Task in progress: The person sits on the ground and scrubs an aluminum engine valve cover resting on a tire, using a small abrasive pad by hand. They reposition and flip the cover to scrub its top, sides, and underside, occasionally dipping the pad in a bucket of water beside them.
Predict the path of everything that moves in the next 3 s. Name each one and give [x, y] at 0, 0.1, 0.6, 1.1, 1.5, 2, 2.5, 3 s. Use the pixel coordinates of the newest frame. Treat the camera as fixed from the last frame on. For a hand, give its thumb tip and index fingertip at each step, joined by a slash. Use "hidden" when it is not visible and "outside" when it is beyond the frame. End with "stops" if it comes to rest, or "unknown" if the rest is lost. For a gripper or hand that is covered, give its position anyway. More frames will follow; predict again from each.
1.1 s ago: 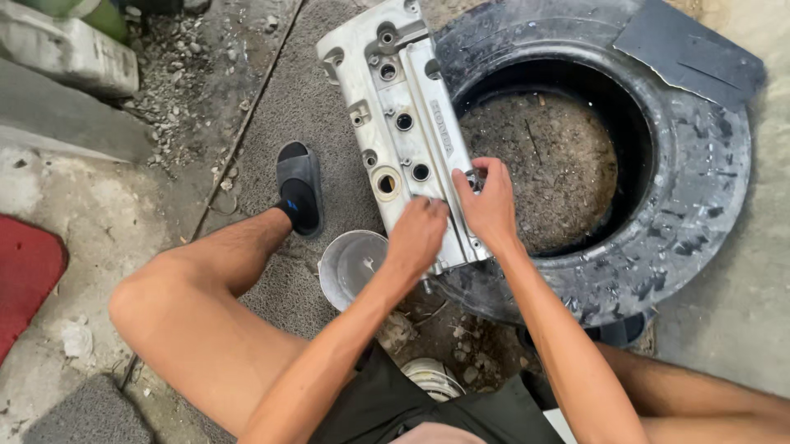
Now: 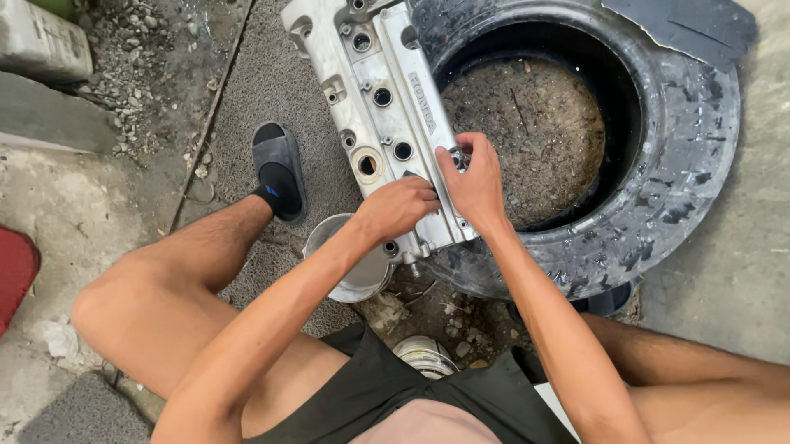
small dark abrasive pad: [413, 178] [414, 178] [432, 190] [426, 192] [424, 203] [431, 176] [450, 215] [458, 242]
left hand: [420, 211]/[431, 208] [418, 213]/[431, 210] [427, 228]/[422, 227] [419, 223]/[422, 217] [427, 239]/[420, 238] [434, 177]/[429, 162] [443, 217]/[442, 194] [455, 253]/[451, 226]

